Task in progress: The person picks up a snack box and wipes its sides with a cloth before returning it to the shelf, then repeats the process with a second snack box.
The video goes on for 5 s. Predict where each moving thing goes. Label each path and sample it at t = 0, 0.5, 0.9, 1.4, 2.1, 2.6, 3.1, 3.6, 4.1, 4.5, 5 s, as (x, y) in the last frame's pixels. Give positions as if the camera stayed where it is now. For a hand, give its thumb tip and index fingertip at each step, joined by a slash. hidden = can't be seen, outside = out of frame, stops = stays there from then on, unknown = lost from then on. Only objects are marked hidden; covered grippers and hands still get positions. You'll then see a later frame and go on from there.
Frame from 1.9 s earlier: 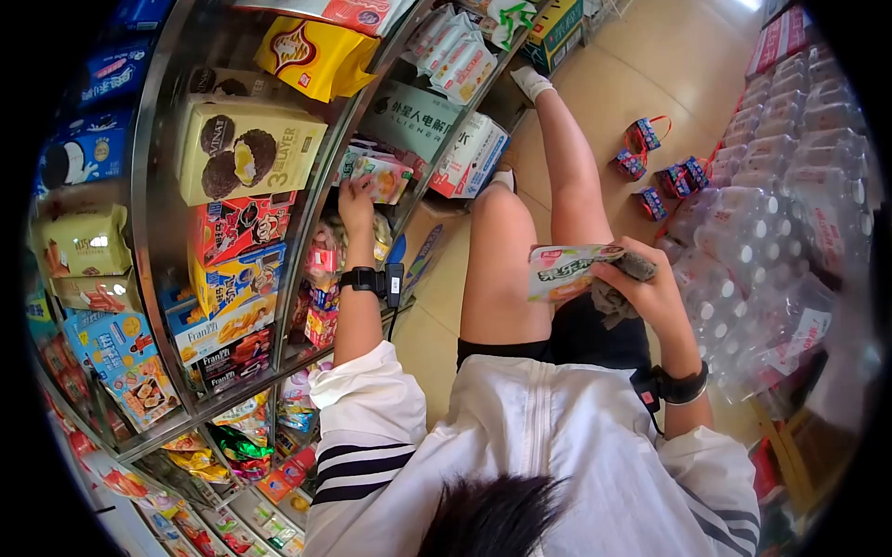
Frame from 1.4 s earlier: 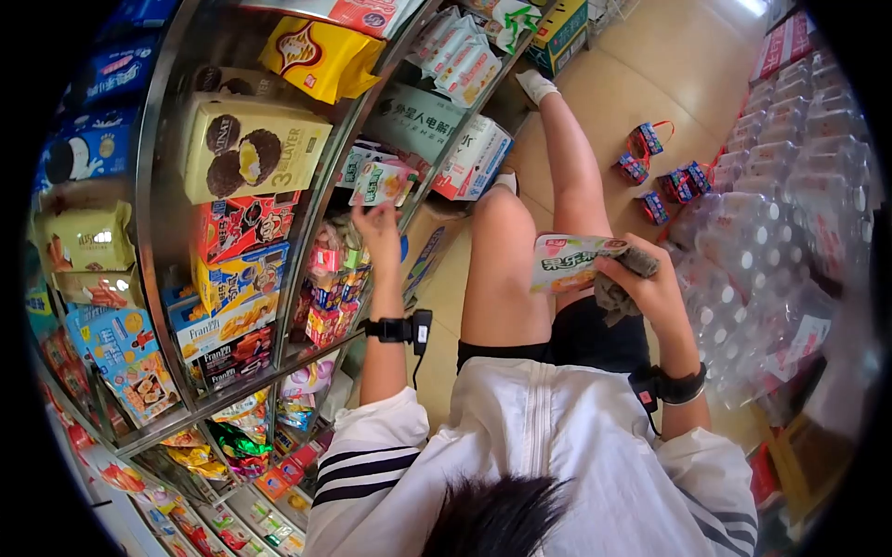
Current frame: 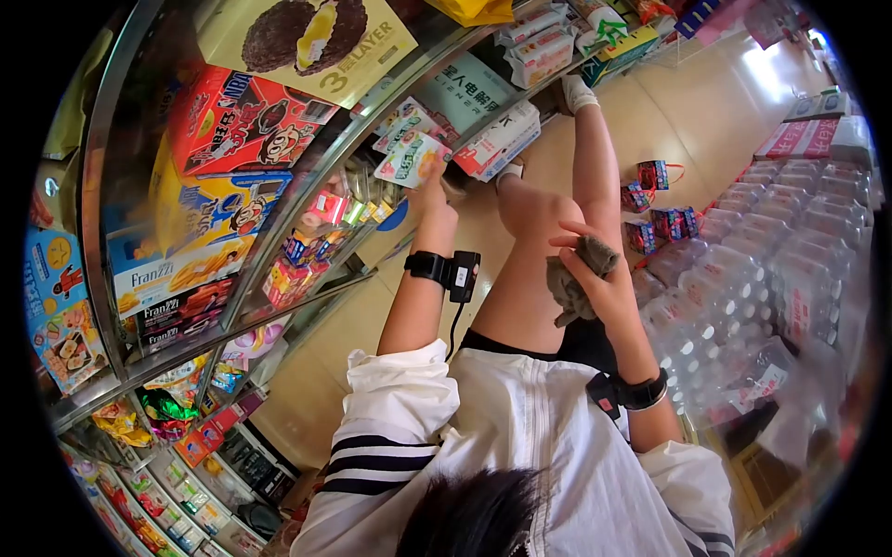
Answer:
gray cleaning cloth: (576, 278) (595, 273) (619, 272) (546, 241) (523, 212) (539, 221) (562, 303) (610, 311) (653, 317) (684, 322) (631, 379)
blue snack box with red handles: (634, 198) (634, 198) (634, 198) (634, 198) (628, 190) (667, 192) (639, 321) (588, 374) (606, 361) (605, 365) (576, 380)
white and pink jelly pouch: (414, 160) (403, 136) (405, 150) stops
left hand: (436, 156)/(412, 160) (429, 139)/(406, 138) (429, 157)/(416, 165) (544, 203)/(560, 206) (496, 190)/(521, 188) (516, 182)/(551, 177) (548, 267)/(586, 252) (545, 312)/(566, 287) (568, 338)/(587, 300) (573, 344)/(604, 322) (540, 343)/(589, 324)
right hand: (566, 249)/(564, 226) (586, 241)/(584, 218) (614, 239)/(611, 218) (622, 233)/(615, 203) (622, 200)/(644, 199) (669, 208)/(673, 203) (688, 315)/(675, 280) (635, 348)/(604, 324) (650, 334)/(634, 302) (673, 321)/(695, 318) (606, 395)/(627, 384)

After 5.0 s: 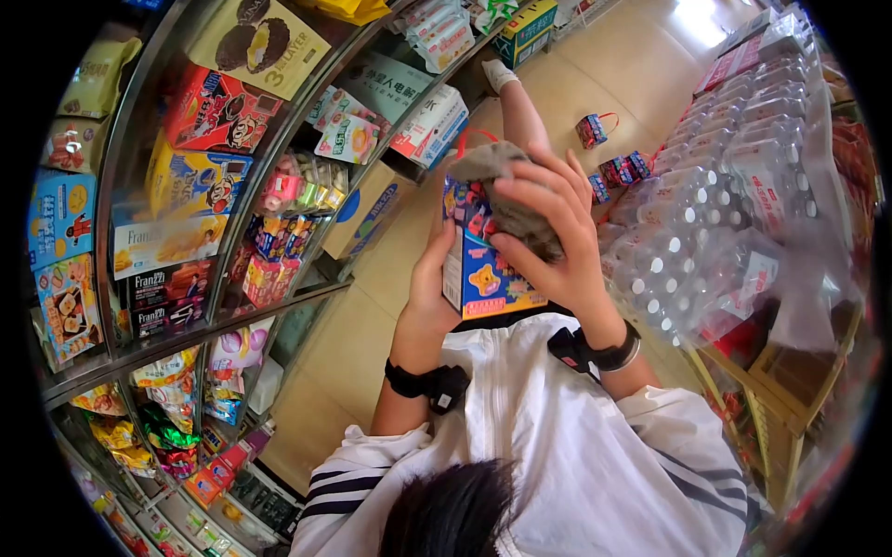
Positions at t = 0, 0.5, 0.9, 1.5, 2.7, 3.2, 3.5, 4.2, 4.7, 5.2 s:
gray cleaning cloth: (513, 202) (477, 184) (575, 169) (486, 232) (564, 196) (460, 240) (463, 255) (469, 225) (431, 230) (497, 295)
blue snack box with red handles: (488, 251) (468, 261) (475, 257) (474, 286) (471, 253) (461, 216) (442, 215) (403, 219) (394, 214) (406, 226)
left hand: (435, 212)/(483, 194) (422, 218)/(469, 198) (458, 270)/(457, 206) (497, 322)/(473, 210) (406, 213)/(478, 195) (387, 218)/(437, 185) (376, 197)/(451, 178) (368, 196)/(411, 170) (359, 224)/(440, 184) (353, 196)/(428, 173)
right hand: (504, 236)/(502, 197) (486, 255)/(461, 233) (594, 162)/(591, 139) (516, 271)/(507, 250) (556, 193)/(588, 147) (462, 311)/(433, 281) (492, 304)/(462, 282) (492, 276)/(474, 242) (453, 292)/(430, 266) (506, 326)/(486, 312)

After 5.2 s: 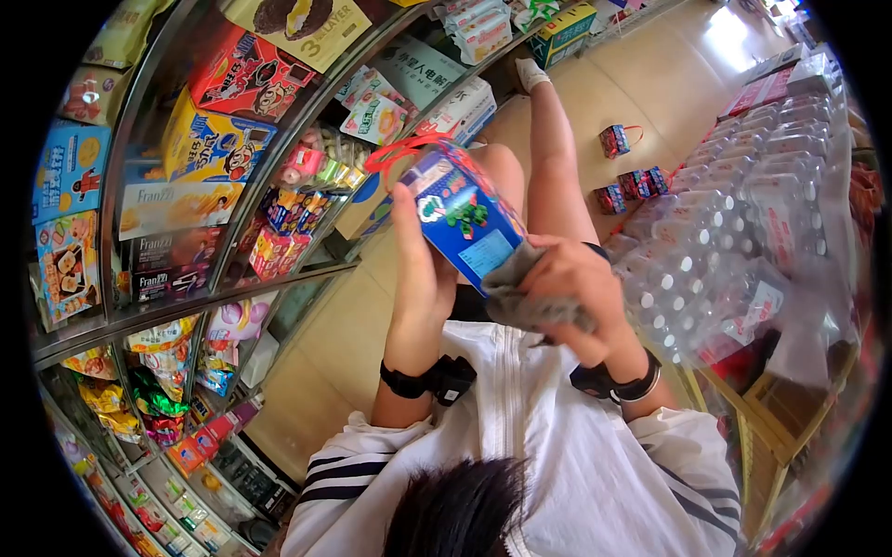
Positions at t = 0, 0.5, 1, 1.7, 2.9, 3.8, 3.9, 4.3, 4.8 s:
gray cleaning cloth: (530, 295) (578, 214) (529, 225) (531, 243) (620, 151) (612, 121) (605, 120) (609, 206) (600, 209)
blue snack box with red handles: (463, 216) (487, 208) (437, 232) (451, 233) (428, 58) (379, 41) (370, 38) hidden hidden
left hand: (397, 177)/(473, 164) (411, 188)/(443, 162) (472, 232)/(413, 206) (458, 249)/(418, 213) (445, 65)/(414, 34) (380, 36)/(349, 30) (378, 37)/(347, 32) (449, 24)/(427, 3) (486, 98)/(485, 95)
right hand: (534, 327)/(518, 311) (555, 216)/(567, 176) (517, 242)/(518, 176) (524, 218)/(497, 210) (603, 138)/(608, 133) (602, 114)/(605, 113) (601, 116)/(608, 113) (609, 187)/(620, 190) (605, 195)/(622, 200)

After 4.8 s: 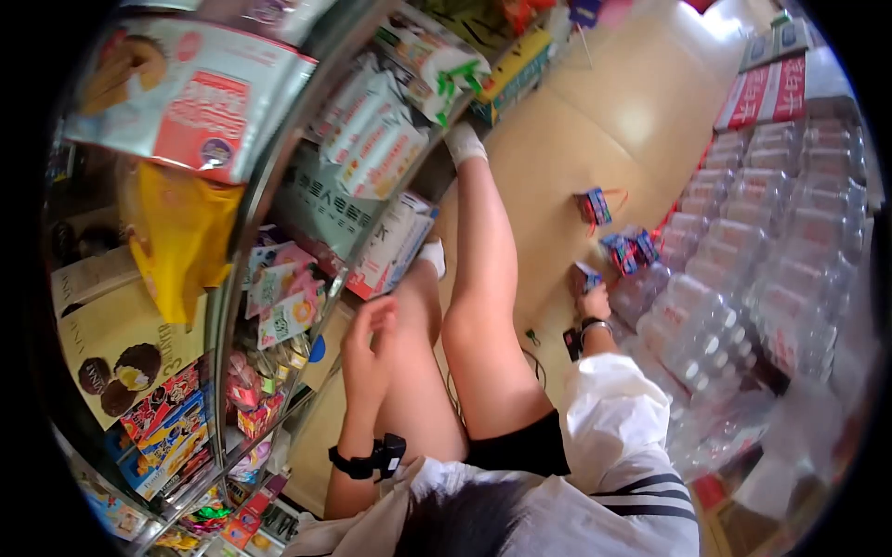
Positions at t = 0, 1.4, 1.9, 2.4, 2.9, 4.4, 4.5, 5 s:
gray cleaning cloth: (576, 285) outside (528, 518) outside outside outside outside outside
blue snack box with red handles: (587, 277) (439, 526) (423, 532) (414, 529) (407, 531) (417, 522) (391, 532) (377, 513)
left hand: (384, 305)/(385, 291) outside/(430, 531) outside/(392, 550) outside/(409, 542) outside/(380, 551) (352, 548)/(400, 521) outside/(382, 541) outside/(345, 529)
right hand: (580, 269)/(602, 268) outside (543, 526)/(525, 502) outside outside outside outside outside

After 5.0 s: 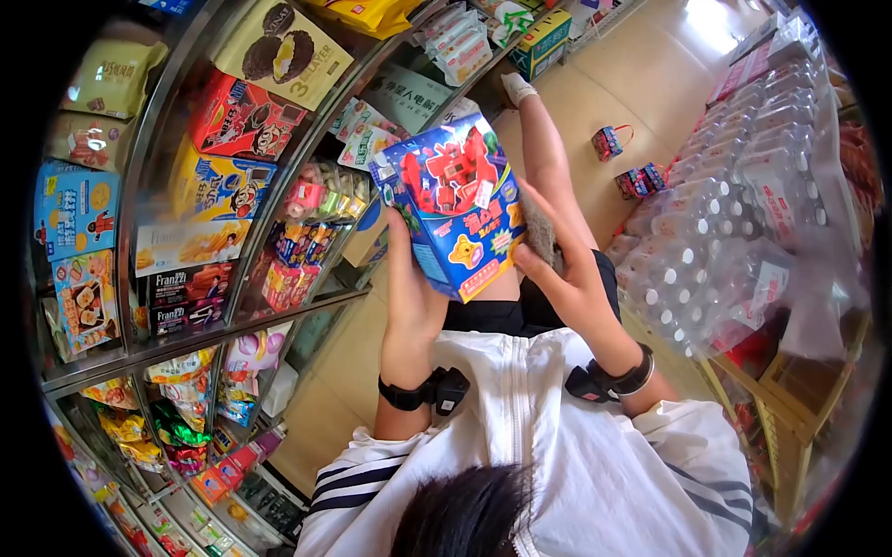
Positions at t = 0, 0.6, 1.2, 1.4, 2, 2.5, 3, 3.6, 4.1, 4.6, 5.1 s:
gray cleaning cloth: (538, 234) (489, 237) (469, 202) (463, 260) (560, 198) (520, 211) (485, 242) (548, 231) (553, 202) (550, 205) (613, 154)
blue snack box with red handles: (450, 206) (470, 217) (480, 258) (471, 205) (485, 247) (487, 252) (435, 219) (488, 194) (473, 210) (439, 151) (396, 85)
left hand: (376, 208)/(427, 175) (416, 204)/(475, 189) (442, 233)/(483, 215) (396, 224)/(459, 205) (454, 244)/(478, 212) (435, 213)/(455, 189) (391, 197)/(432, 177) (472, 214)/(441, 185) (482, 225)/(441, 198) (445, 154)/(395, 137) (405, 82)/(377, 70)
right hand: (512, 252)/(520, 186) (514, 277)/(484, 233) (486, 280)/(449, 227) (475, 332)/(434, 287) (591, 186)/(566, 162) (533, 251)/(510, 199) (506, 289)/(471, 247) (591, 189)/(564, 175) (542, 188)/(526, 152) (552, 191)/(540, 189) (622, 140)/(609, 142)

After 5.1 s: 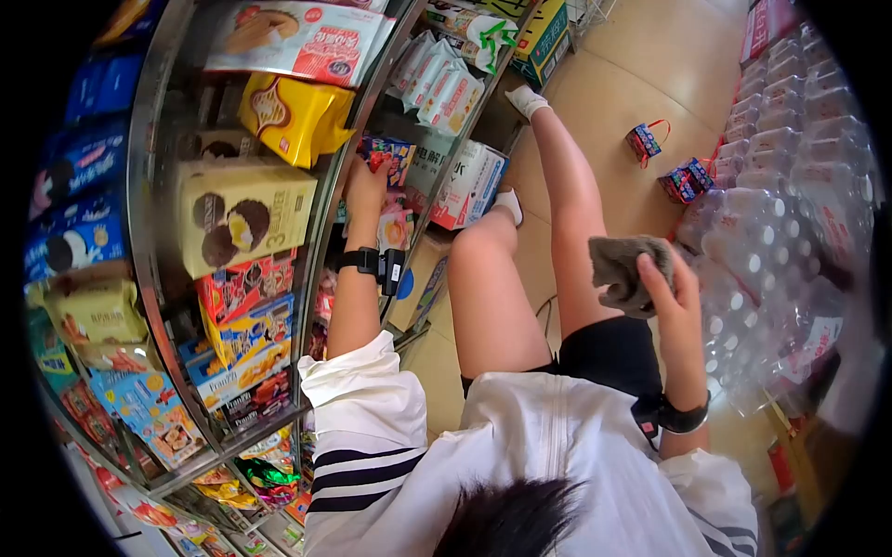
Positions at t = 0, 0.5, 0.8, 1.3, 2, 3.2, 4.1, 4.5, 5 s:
gray cleaning cloth: (629, 273) (632, 190) (622, 182) (629, 182) (631, 184) (647, 168) (628, 354) (581, 416) (452, 448)
blue snack box with red handles: (385, 162) (367, 153) (364, 148) (362, 147) (362, 145) (365, 154) stops
blue snack box with red handles: (643, 142) (643, 142) (643, 142) (643, 142) (643, 142) (640, 141) (553, 364) (509, 395) (468, 435)
left hand: (392, 157)/(359, 149) (368, 145)/(347, 131) (371, 146)/(332, 132) (368, 143)/(328, 130) (368, 143)/(330, 129) (475, 192)/(466, 177) (502, 335)/(549, 340) (460, 387)/(506, 369) (398, 402)/(434, 390)
right hand: (640, 255)/(626, 249) (643, 172)/(635, 177) (632, 165)/(625, 172) (639, 164)/(629, 169) (641, 167)/(634, 175) (633, 146)/(656, 134) (610, 376)/(587, 318) (581, 416)/(584, 374) (481, 472)/(427, 469)

